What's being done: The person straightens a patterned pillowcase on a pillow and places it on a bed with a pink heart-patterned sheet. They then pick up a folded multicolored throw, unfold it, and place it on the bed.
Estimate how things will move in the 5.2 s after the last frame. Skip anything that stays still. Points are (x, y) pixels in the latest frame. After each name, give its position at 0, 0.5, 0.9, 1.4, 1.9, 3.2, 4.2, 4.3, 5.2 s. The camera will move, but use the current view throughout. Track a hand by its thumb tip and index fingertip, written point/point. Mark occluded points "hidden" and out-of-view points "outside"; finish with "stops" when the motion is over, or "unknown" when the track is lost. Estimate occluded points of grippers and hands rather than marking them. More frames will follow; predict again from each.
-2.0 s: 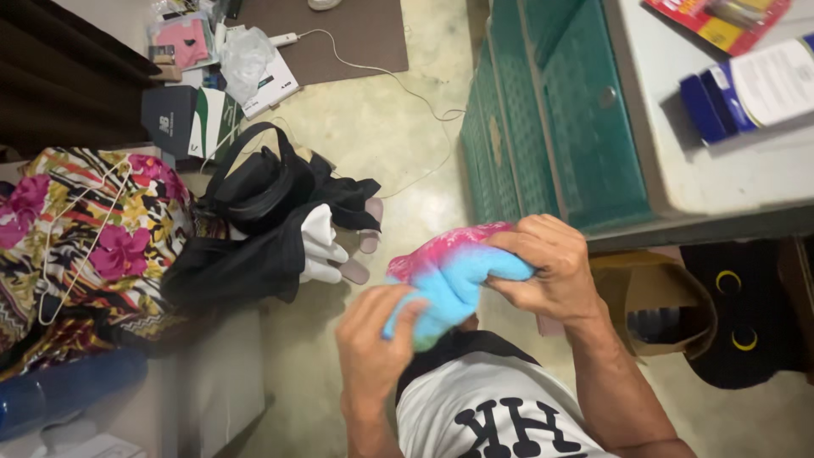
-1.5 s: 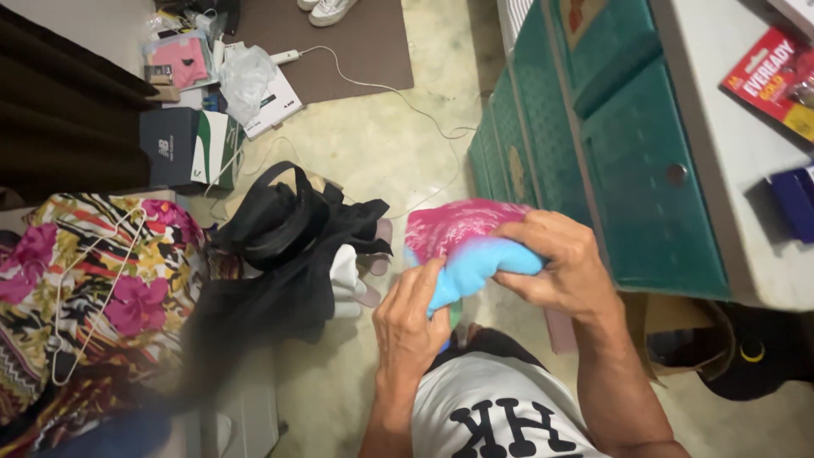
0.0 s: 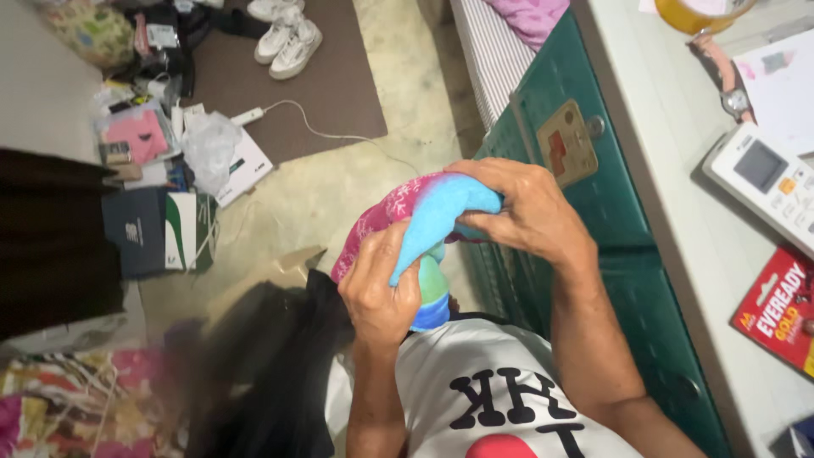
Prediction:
multicolored snowflake throw blanket: (424, 229) (404, 145) (362, 55) (346, 2) outside outside outside outside outside
left hand: (410, 245)/(403, 220) (368, 114)/(349, 80) outside outside outside outside outside outside outside
right hand: (461, 219)/(450, 170) (411, 95)/(412, 59) outside outside outside outside outside outside outside

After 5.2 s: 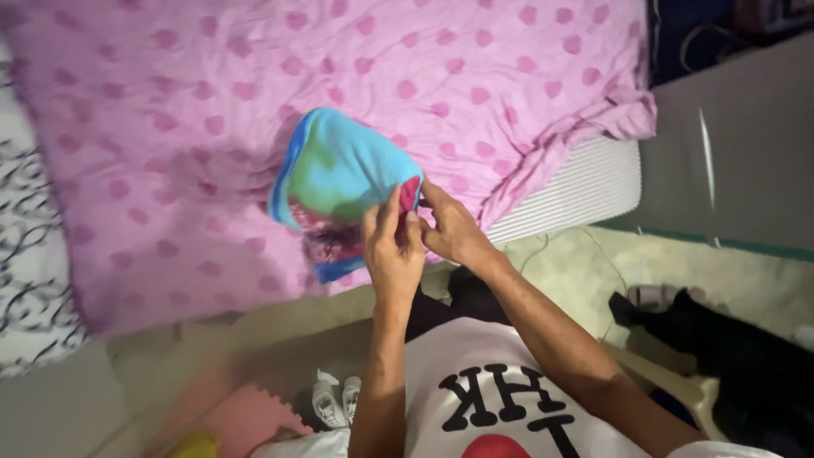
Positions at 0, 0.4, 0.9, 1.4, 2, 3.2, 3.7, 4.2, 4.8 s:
multicolored snowflake throw blanket: (341, 184) (368, 182) stops
pink heart-patterned bed sheet: (293, 95) (293, 95) (452, 88) (507, 89) (554, 99) (482, 87) (471, 86) (457, 93) (383, 122)
left hand: (413, 214)/(395, 184) (472, 226)/(466, 212) (517, 223)/(509, 217) (562, 232)/(551, 208) (635, 249)/(639, 236) (468, 243)/(459, 245) (461, 254)/(465, 263) (473, 245)/(463, 244) (447, 256)/(401, 241)
right hand: (412, 222)/(413, 175) (477, 226)/(479, 194) (509, 202)/(537, 189) (573, 217)/(570, 210) (583, 233)/(584, 226) (617, 210)/(633, 208) (624, 223)/(623, 222) (516, 213)/(540, 184) (462, 264)/(453, 234)

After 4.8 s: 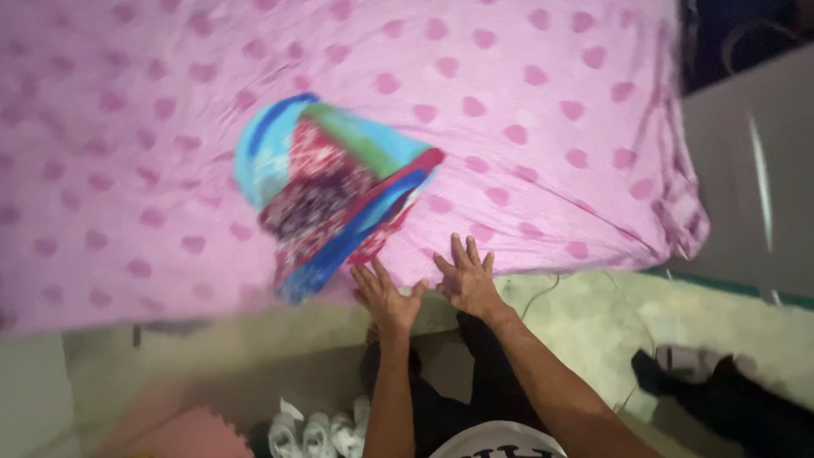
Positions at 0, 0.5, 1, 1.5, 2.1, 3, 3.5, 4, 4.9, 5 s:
multicolored snowflake throw blanket: (331, 188) (331, 188) (312, 241) (149, 300) (23, 322) outside outside outside outside outside
left hand: (425, 281)/(372, 257) (319, 229)/(252, 250) (371, 309)/(356, 286) (193, 386)/(172, 359) outside (89, 413)/outside outside outside unknown
right hand: (442, 292)/(434, 254) (399, 291)/(397, 260) (371, 234)/(363, 240) (191, 246)/(179, 238) outside outside outside outside (94, 263)/(88, 183) (48, 282)/(54, 197)

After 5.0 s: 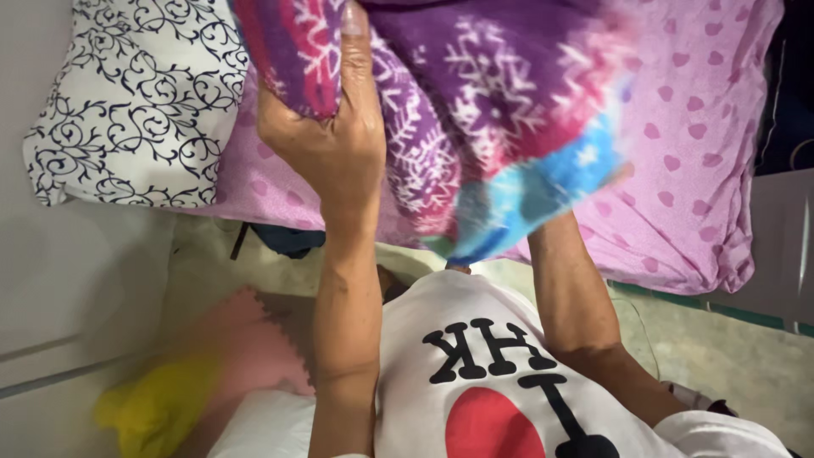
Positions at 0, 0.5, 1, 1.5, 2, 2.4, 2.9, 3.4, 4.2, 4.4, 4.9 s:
multicolored snowflake throw blanket: (464, 114) (484, 131) (429, 150) (404, 135) (430, 130) (414, 103) (414, 104) (406, 151) (418, 199) (393, 194) (365, 179)
left hand: (356, 24)/(351, 42) (425, 225)/(425, 154) (358, 111)/(365, 116) (313, 122)/(315, 96) (386, 144)/(353, 103) (318, 75)/(321, 90) (352, 83)/(356, 85) (432, 124)/(420, 111) (383, 203)/(355, 154) (380, 192)/(367, 178) (337, 212)/(311, 182)
right hand: (524, 146)/(490, 109) (486, 155)/(467, 119) (479, 169)/(469, 140) (501, 149)/(491, 98) (484, 134)/(493, 89) (514, 90)/(522, 64) (505, 74)/(544, 19) (465, 186)/(434, 86) (430, 197)/(419, 174) (397, 212)/(389, 140) (380, 169)/(367, 148)

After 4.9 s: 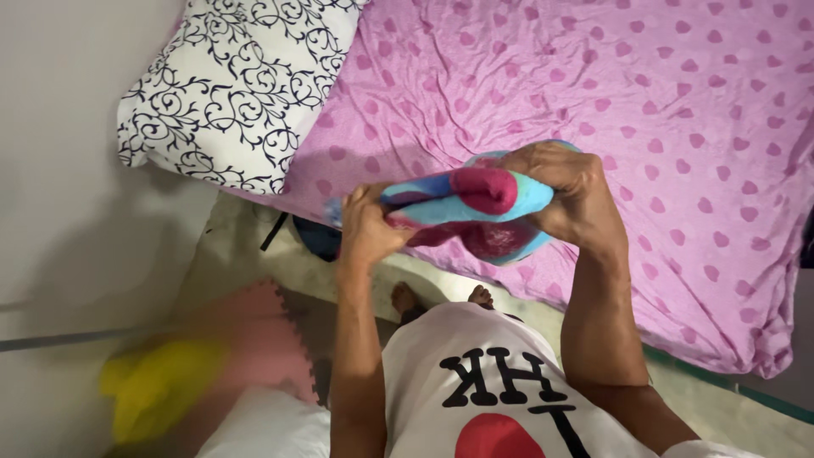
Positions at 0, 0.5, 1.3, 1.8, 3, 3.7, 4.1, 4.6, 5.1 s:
multicolored snowflake throw blanket: (468, 204) (474, 188) (440, 161) (395, 126) (359, 99) (351, 82) (349, 75) (337, 41) (329, 9)
left hand: (419, 228)/(400, 195) (380, 227)/(366, 201) (322, 232)/(307, 208) (312, 188)/(301, 167) (278, 186)/(266, 157) (348, 91)/(330, 63) (275, 67)/(259, 33) (252, 22)/(226, 16) outside
right hand: (503, 198)/(499, 177) (528, 151)/(533, 124) (538, 103)/(550, 79) (492, 81)/(508, 58) (444, 26)/outside (384, 93)/(368, 37) (429, 83)/(420, 54) (418, 40)/(420, 25) (401, 45)/(403, 15)

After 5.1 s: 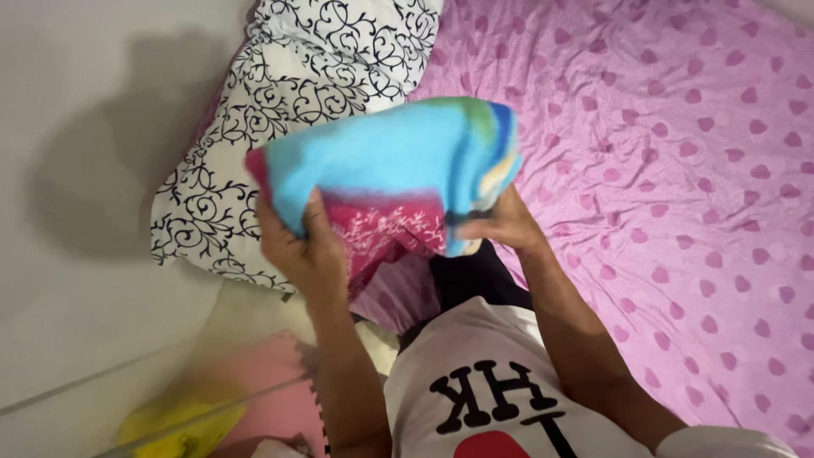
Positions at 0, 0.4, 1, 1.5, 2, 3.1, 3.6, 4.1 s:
multicolored snowflake throw blanket: (388, 184) (421, 136) (483, 50) (489, 23) (501, 2) outside outside outside
left hand: (310, 191)/(289, 180) (353, 128)/(327, 117) (421, 67)/(394, 58) (432, 18)/outside (413, 16)/outside outside outside outside
right hand: (461, 211)/(464, 166) (479, 149)/(494, 120) (514, 71)/(528, 61) (516, 59)/(528, 33) (541, 38)/(550, 9) (459, 42)/(485, 23) outside (487, 18)/(508, 5)

